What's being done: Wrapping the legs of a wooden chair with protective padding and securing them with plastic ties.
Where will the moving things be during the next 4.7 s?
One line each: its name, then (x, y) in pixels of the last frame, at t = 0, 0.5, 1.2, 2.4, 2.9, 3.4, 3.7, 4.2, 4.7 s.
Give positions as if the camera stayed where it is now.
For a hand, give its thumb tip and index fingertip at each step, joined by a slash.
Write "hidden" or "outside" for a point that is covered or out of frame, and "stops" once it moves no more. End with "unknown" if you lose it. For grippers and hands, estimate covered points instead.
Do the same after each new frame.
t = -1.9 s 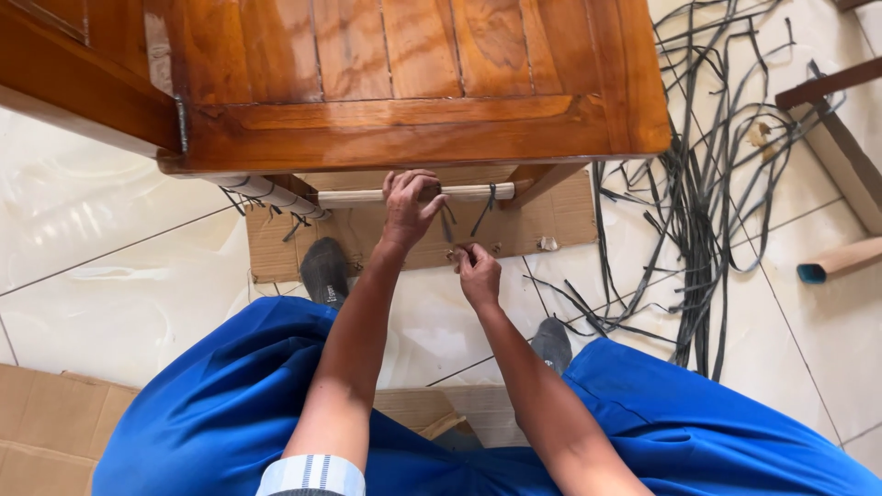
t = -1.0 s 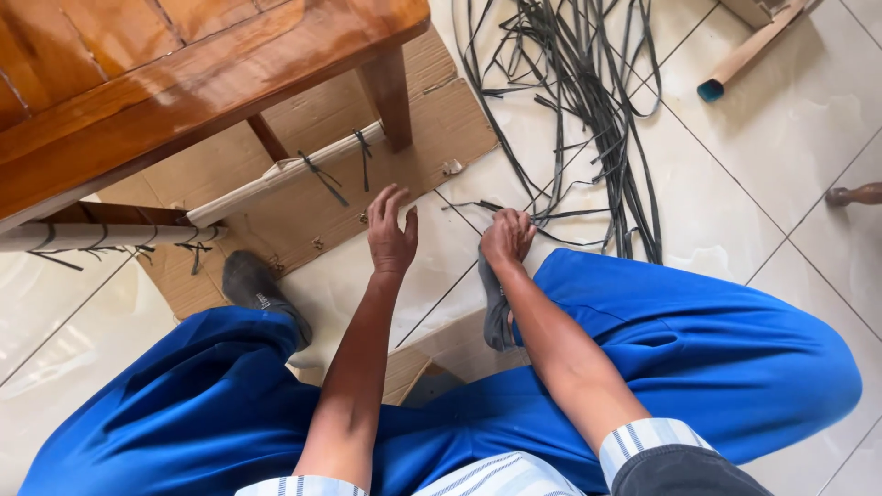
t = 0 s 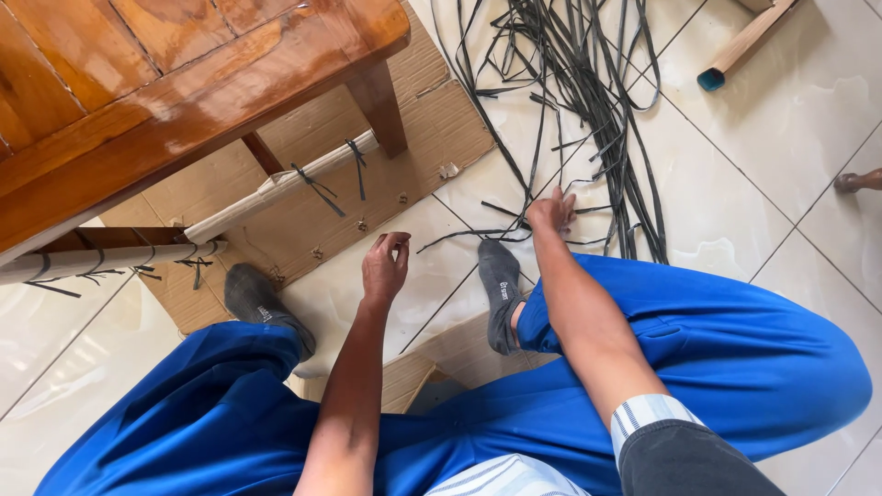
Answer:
black plastic tie: (568, 187) (551, 167) (387, 204) (293, 248) (282, 241) (274, 220) (258, 217) (251, 197) (245, 203)
left hand: (405, 244)/(409, 238) (406, 241)/(409, 237) (383, 222)/(399, 228) (249, 207)/(248, 198) (247, 191)/(241, 191) (253, 189)/(249, 189) (241, 189)/(238, 186) (246, 198)/(242, 196) (246, 196)/(248, 194)
right hand: (548, 201)/(558, 186) (521, 199)/(524, 179) (406, 283)/(402, 275) (291, 235)/(299, 234) (269, 217)/(270, 214) (266, 227)/(265, 227) (253, 216)/(254, 224) (248, 172)/(249, 177) (265, 193)/(261, 203)

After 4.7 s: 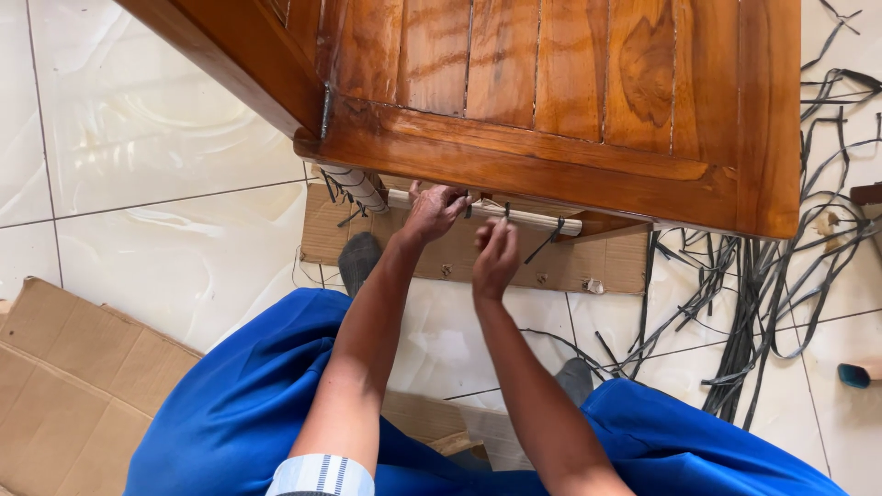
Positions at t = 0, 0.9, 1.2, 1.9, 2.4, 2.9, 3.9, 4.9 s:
left hand: (469, 201)/(465, 198) (470, 197)/(468, 197) (469, 206)/(470, 201) (472, 212)/(476, 204) (468, 208)/(471, 201) (470, 204)/(467, 202) (451, 180)/(453, 178) (467, 185)/(464, 193)
right hand: (504, 218)/(488, 219) (468, 238)/(464, 238) (469, 236)/(471, 230) (473, 211)/(470, 206) (478, 208)/(479, 205) (476, 208)/(472, 208) (477, 225)/(475, 224) (470, 207)/(469, 198)

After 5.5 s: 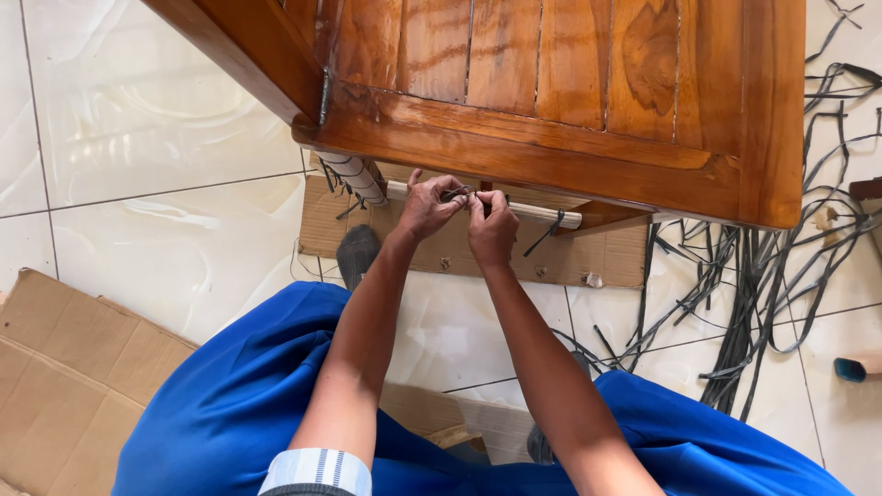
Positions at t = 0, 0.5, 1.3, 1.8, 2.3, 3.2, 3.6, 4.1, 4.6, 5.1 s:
black plastic tie: (460, 196) (461, 195) (464, 198) (463, 198) (463, 202) (466, 210) (466, 209) (468, 211) (483, 208) (483, 208)
left hand: (462, 202)/(463, 196) (460, 200)/(462, 194) (458, 200)/(462, 193) (458, 198)/(462, 192) (458, 196)/(461, 191) (458, 192)/(460, 189) (458, 192)/(460, 189) (458, 190)/(461, 182) (436, 211)/(429, 195) (441, 216)/(433, 201)
right hand: (474, 197)/(477, 200) (469, 201)/(467, 197) (471, 198)/(466, 193) (470, 200)/(467, 194) (468, 215)/(466, 210) (465, 234)/(461, 238) (468, 236)/(463, 242) (480, 243)/(473, 247) (613, 231)/(596, 229) (691, 215)/(656, 221)

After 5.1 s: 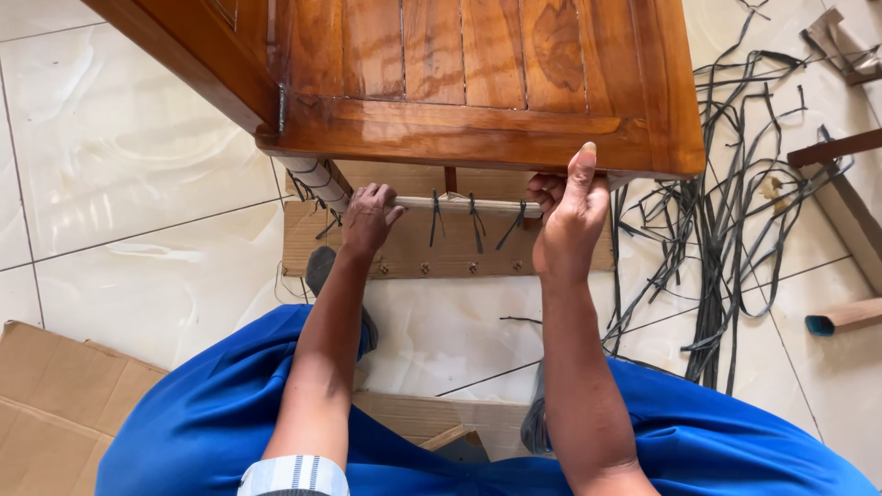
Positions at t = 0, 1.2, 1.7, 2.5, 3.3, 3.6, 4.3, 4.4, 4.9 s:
black plastic tie: hidden hidden hidden (639, 261) (576, 237) (488, 232) (522, 254) (517, 253) (444, 274)
left hand: (401, 211)/(392, 198) (419, 210)/(412, 190) (486, 276)/(499, 262) (492, 317)/(497, 287) (508, 273)/(506, 280) (488, 243)/(491, 253) (485, 311)/(486, 321) (478, 316)/(478, 321) (406, 206)/(418, 190)
right hand: (591, 153)/(569, 167) (562, 288)/(562, 285) (532, 296)/(532, 297) (617, 274)/(623, 262) (535, 276)/(543, 251) (494, 298)/(484, 283) (526, 257)/(517, 257) (521, 256)/(516, 259) (447, 269)/(446, 276)

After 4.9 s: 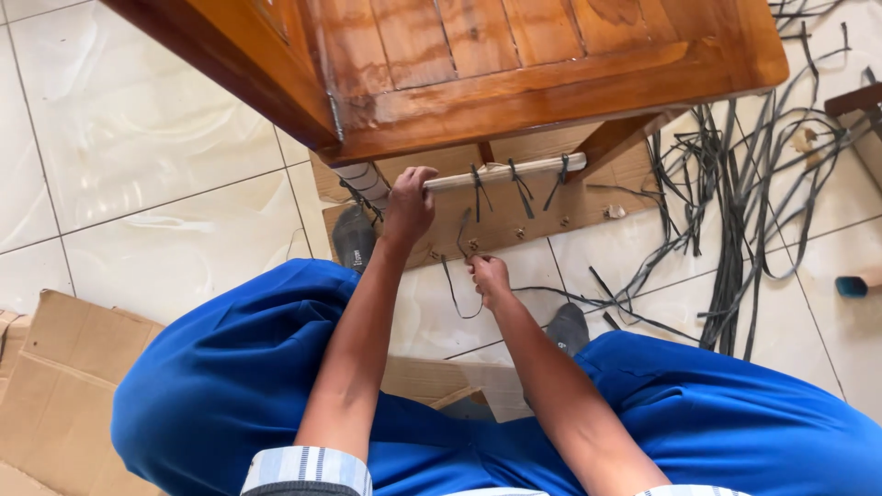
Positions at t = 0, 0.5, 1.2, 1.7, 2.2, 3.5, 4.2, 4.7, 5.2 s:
black plastic tie: (469, 262) (431, 229) (427, 221) (420, 206) (417, 189) (419, 202) (422, 205) (422, 220) (416, 196)
left hand: (427, 194)/(439, 178) (416, 196)/(419, 187) (421, 185)/(407, 185) (415, 195)/(417, 188) (415, 190)/(415, 188) (413, 193)/(415, 190) (419, 184)/(418, 185) (424, 189)/(428, 183) (427, 193)/(431, 187)
right hand: (472, 257)/(471, 264) (436, 212)/(438, 215) (424, 215)/(425, 216) (422, 210)/(422, 218) (417, 171)/(422, 185) (424, 215)/(424, 217) (427, 218)/(423, 216) (426, 224)/(420, 215) (420, 200)/(419, 198)

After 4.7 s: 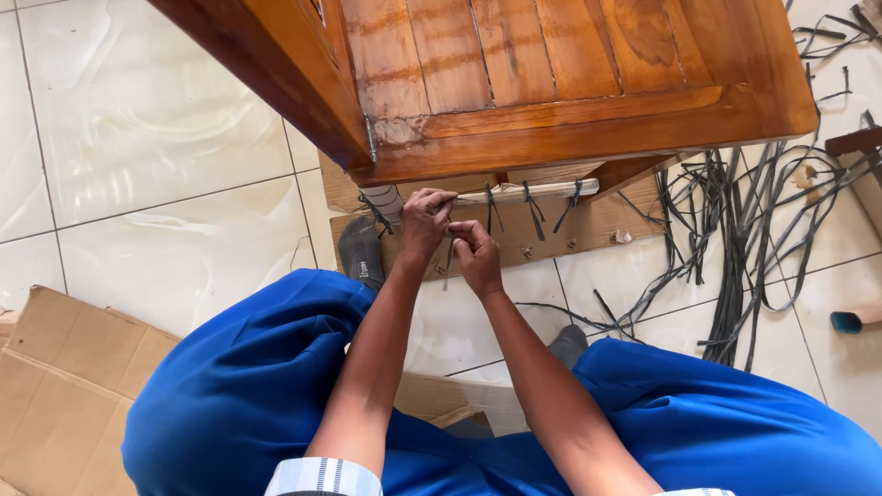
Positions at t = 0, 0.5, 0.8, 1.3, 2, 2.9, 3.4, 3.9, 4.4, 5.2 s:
black plastic tie: (449, 234) (447, 210) (451, 205) (450, 206) (454, 200) (447, 204) (445, 201) (445, 196) stops
left hand: (452, 203)/(457, 197) (455, 207)/(460, 201) (453, 204)/(455, 200) (447, 202)/(452, 198) (451, 205)/(449, 208) (429, 180)/(430, 175) (429, 181)/(432, 179) (440, 180)/(443, 187) (447, 202)/(452, 192) (446, 200)/(448, 198)
right hand: (455, 238)/(449, 229) (454, 215)/(453, 213) (458, 203)/(459, 201) (452, 208)/(452, 207) (462, 200)/(457, 202) (455, 218)/(454, 216) (459, 212)/(455, 210) (447, 203)/(444, 190) (452, 195)/(453, 200) (454, 196)/(454, 193)

